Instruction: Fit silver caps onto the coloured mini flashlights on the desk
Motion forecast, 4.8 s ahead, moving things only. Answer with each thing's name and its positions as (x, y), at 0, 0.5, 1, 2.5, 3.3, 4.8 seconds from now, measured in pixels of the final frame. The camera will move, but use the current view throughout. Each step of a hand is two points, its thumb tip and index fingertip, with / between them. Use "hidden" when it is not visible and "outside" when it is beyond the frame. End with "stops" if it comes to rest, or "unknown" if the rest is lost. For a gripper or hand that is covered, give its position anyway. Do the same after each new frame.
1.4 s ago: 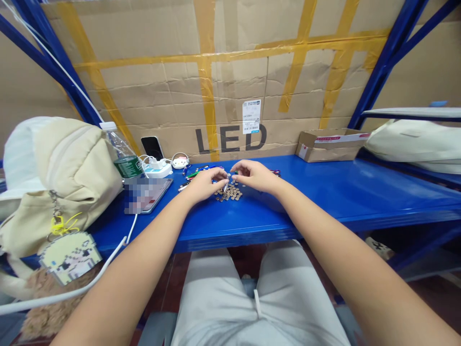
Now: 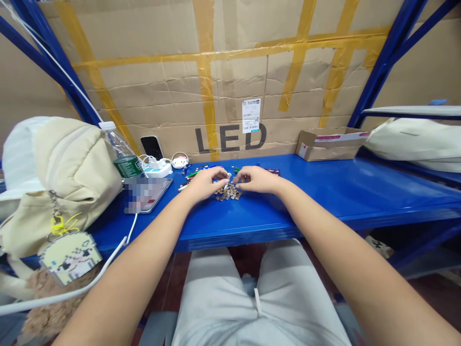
silver mini flashlight: (227, 184) (226, 182) (226, 184) (227, 185) (228, 176) (231, 174)
right hand: (238, 186)/(235, 184) (241, 192)/(240, 192) (235, 174)/(233, 173) (245, 177)/(241, 174) (233, 173)/(232, 172) (231, 171)/(235, 179)

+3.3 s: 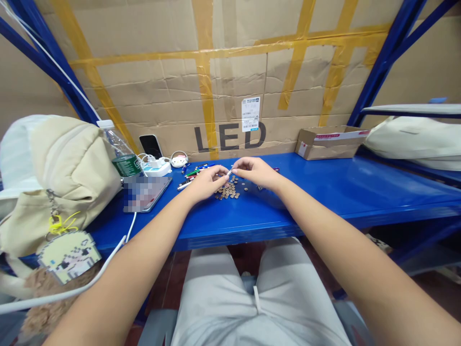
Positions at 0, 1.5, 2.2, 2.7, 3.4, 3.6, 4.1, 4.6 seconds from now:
silver mini flashlight: (228, 175) (231, 173) (233, 167) hidden hidden hidden hidden hidden
red mini flashlight: hidden hidden hidden hidden (211, 168) (217, 168) (231, 179) (229, 178)
left hand: (230, 177)/(230, 176) (229, 176)/(233, 173) (231, 171)/(234, 164) (199, 175)/(199, 175) (213, 172)/(212, 169) (220, 174)/(218, 169) (231, 184)/(233, 178) (227, 181)/(230, 176)
right hand: (232, 171)/(232, 171) (231, 170)/(235, 178) (233, 160)/(239, 175) (249, 164)/(253, 171) (238, 190)/(235, 188) (239, 197)/(237, 193) (234, 174)/(233, 171) (240, 184)/(239, 180)

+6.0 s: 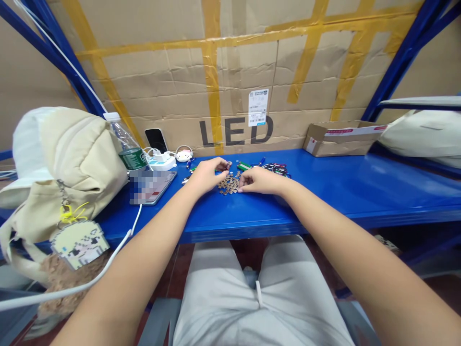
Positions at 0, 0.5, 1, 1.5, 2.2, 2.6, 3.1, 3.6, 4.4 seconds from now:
red mini flashlight: (228, 167) (235, 175) (233, 173) (234, 174) (233, 176) (237, 177) (235, 177) (235, 169) (238, 164)
left hand: (226, 173)/(228, 168) (230, 179)/(237, 175) (230, 177)/(233, 173) (230, 178)/(235, 174) (231, 180)/(235, 176) (232, 180)/(237, 177) (232, 180)/(236, 176) (233, 175)/(236, 171) (232, 165)/(237, 165)
right hand: (239, 192)/(242, 190) (237, 171)/(237, 172) (251, 176)/(249, 177) (249, 178)/(248, 180) (243, 171)/(245, 173) (239, 172)/(237, 167) (259, 177)/(256, 177) (242, 164)/(240, 165) (240, 163)/(247, 167)

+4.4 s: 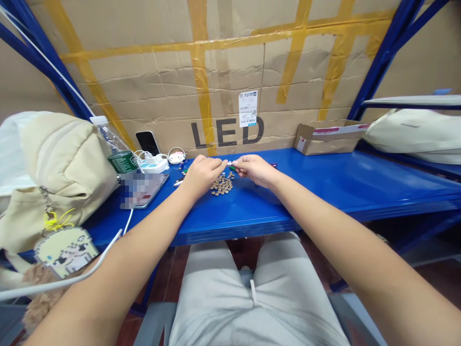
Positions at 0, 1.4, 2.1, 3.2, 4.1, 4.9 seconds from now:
red mini flashlight: (228, 164) (227, 168) (240, 170) hidden hidden hidden
blue-purple mini flashlight: hidden hidden hidden hidden (204, 165) (222, 171)
left hand: (223, 166)/(227, 166) (224, 172)/(227, 169) (203, 165)/(204, 166) (203, 173)/(201, 170) (210, 166)/(212, 161) (223, 176)/(228, 172)
right hand: (231, 163)/(237, 168) (230, 168)/(238, 178) (243, 166)/(247, 174) (226, 184)/(227, 184) (231, 192)/(228, 192) (226, 170)/(226, 168)

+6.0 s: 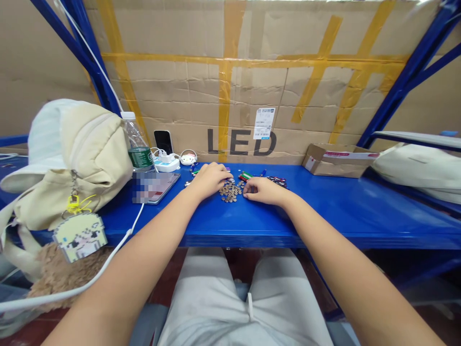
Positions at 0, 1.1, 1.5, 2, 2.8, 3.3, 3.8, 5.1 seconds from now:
left hand: (225, 180)/(233, 179) (233, 181)/(238, 176) (236, 183)/(240, 179) (232, 179)/(238, 176) (233, 179)/(237, 177) (233, 180)/(236, 177) (232, 177)/(238, 175) (237, 169)/(237, 166)
right hand: (247, 195)/(246, 196) (244, 177)/(244, 176) (243, 177)/(241, 175) (243, 178)/(240, 175) (239, 177)/(241, 175) (238, 176)/(239, 175) (239, 176)/(242, 177) (242, 173)/(240, 172)

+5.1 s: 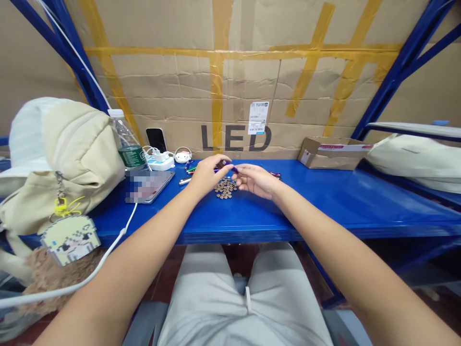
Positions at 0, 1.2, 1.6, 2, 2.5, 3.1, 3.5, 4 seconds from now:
left hand: (230, 166)/(231, 162) (233, 179)/(232, 177) (233, 178)/(234, 175) (230, 180)/(235, 175) (227, 176)/(232, 172) stops
right hand: (235, 169)/(234, 169) (239, 168)/(240, 165) (239, 170)/(239, 166) (237, 175)/(237, 173) (238, 177)/(234, 175) (233, 174)/(234, 174) (244, 170)/(242, 168) (237, 190)/(235, 190)

